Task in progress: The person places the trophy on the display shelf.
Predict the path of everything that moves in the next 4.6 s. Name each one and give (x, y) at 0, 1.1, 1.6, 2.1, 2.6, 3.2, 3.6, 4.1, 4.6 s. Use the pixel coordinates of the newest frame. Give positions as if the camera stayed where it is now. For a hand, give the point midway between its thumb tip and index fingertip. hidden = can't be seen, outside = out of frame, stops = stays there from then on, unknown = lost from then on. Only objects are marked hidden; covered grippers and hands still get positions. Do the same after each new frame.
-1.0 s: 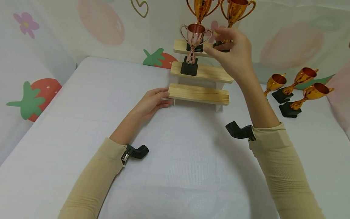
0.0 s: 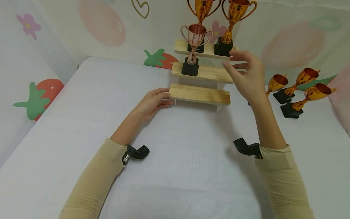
right hand: (221, 62) (242, 67) (260, 63) (274, 64) (275, 68) (274, 74) (269, 80) (265, 81) (265, 82)

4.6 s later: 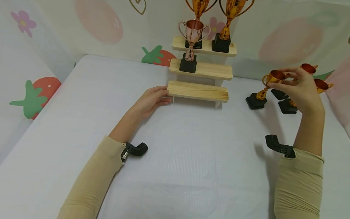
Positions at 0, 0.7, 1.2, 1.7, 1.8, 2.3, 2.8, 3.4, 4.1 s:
gold trophy with black base: (266, 89) (263, 84) (261, 80) (259, 79) (258, 78) (255, 74) (256, 64) (246, 53) (232, 49)
right hand: (262, 79) (260, 74) (258, 71) (256, 68) (256, 68) (254, 64) (256, 52) (247, 40) (234, 37)

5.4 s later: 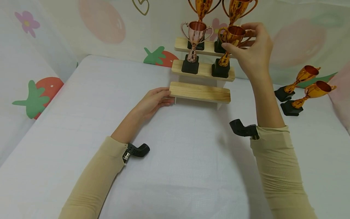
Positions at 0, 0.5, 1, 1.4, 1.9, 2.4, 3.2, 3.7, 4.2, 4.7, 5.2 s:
right hand: (227, 40) (241, 44) (265, 52) (271, 58) (273, 62) (289, 62) (322, 65) (323, 72) unknown

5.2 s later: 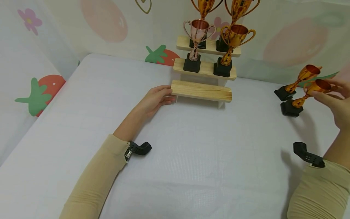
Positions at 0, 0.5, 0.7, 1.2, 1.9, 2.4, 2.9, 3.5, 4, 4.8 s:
gold trophy with black base: (306, 97) (300, 95) (298, 94) (293, 91) (286, 87) (278, 86) (272, 85) (261, 84) (257, 84) (248, 81)
right hand: (305, 85) (301, 83) (298, 82) (292, 79) (284, 77) (277, 76) (270, 75) (260, 74) (256, 74) (248, 71)

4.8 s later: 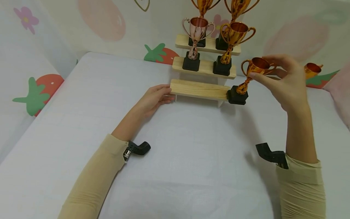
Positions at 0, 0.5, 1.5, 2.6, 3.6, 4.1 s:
gold trophy with black base: (248, 80) (234, 76) (211, 74) (194, 71) stops
right hand: (248, 70) (234, 66) (211, 63) (193, 61) (192, 60) (202, 61)

